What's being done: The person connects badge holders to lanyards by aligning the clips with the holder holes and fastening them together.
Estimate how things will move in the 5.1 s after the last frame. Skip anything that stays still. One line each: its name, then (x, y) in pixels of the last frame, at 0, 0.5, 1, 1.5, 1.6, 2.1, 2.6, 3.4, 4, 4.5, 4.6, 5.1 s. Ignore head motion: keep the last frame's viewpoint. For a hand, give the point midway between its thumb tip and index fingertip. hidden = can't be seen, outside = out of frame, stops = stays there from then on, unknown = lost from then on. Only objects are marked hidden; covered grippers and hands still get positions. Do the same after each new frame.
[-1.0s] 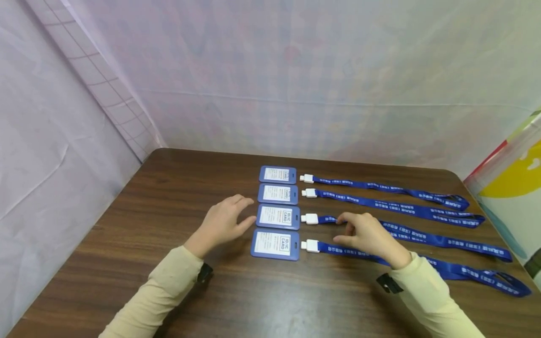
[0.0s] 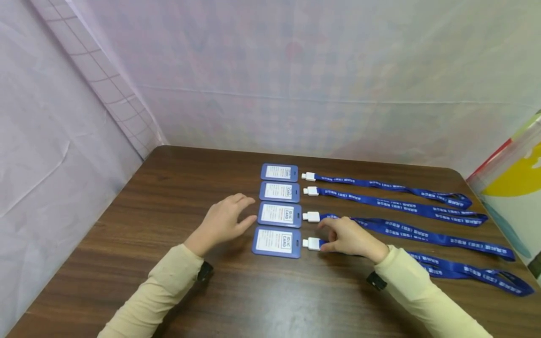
left hand: (254, 209) (252, 208) (256, 213) (265, 228) (266, 230) (268, 243) stops
right hand: (316, 239) (313, 243) (312, 246) (313, 246) (313, 246) (312, 246) (311, 246) stops

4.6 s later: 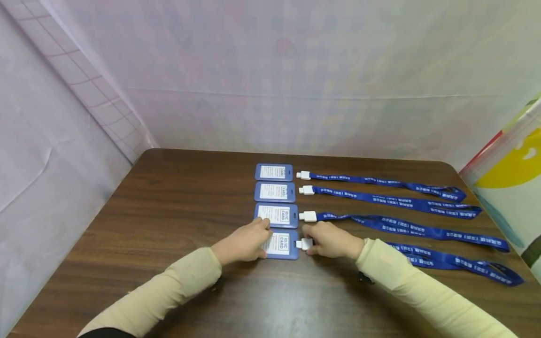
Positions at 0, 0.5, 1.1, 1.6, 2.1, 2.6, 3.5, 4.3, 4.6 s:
left hand: (265, 248) (265, 249) (264, 249) (263, 249) (263, 249) (263, 249) (264, 249) (267, 242) (268, 232)

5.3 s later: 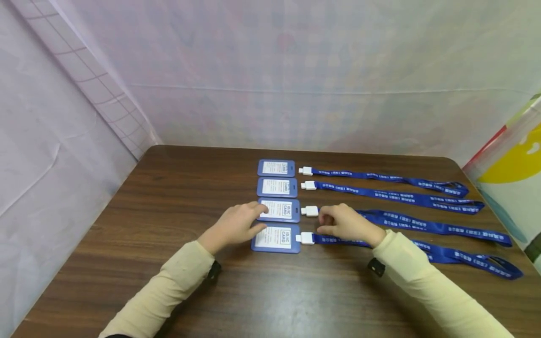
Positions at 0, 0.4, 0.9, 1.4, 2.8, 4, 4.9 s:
left hand: (265, 219) (264, 218) (263, 217) (263, 216) (261, 205) (261, 209) (261, 212)
right hand: (317, 228) (314, 220) (310, 213) stops

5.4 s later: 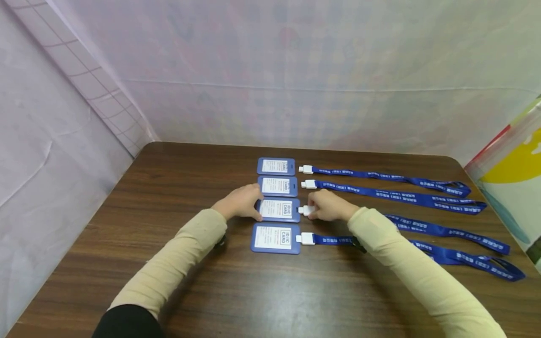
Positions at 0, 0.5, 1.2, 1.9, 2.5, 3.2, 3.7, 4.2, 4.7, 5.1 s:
blue lanyard with white clip: (406, 224) (405, 224) (404, 224) (403, 225) (403, 225) (405, 226) (404, 229) (407, 232) (416, 233) (416, 233)
left hand: (260, 212) (259, 214) (258, 215) (259, 214) (259, 215) (259, 215) (258, 218) (260, 205) (254, 202) (251, 202)
right hand: (307, 213) (305, 214) (305, 213) (304, 213) (304, 212) (303, 213) (303, 214) (305, 211) (308, 202) (310, 194)

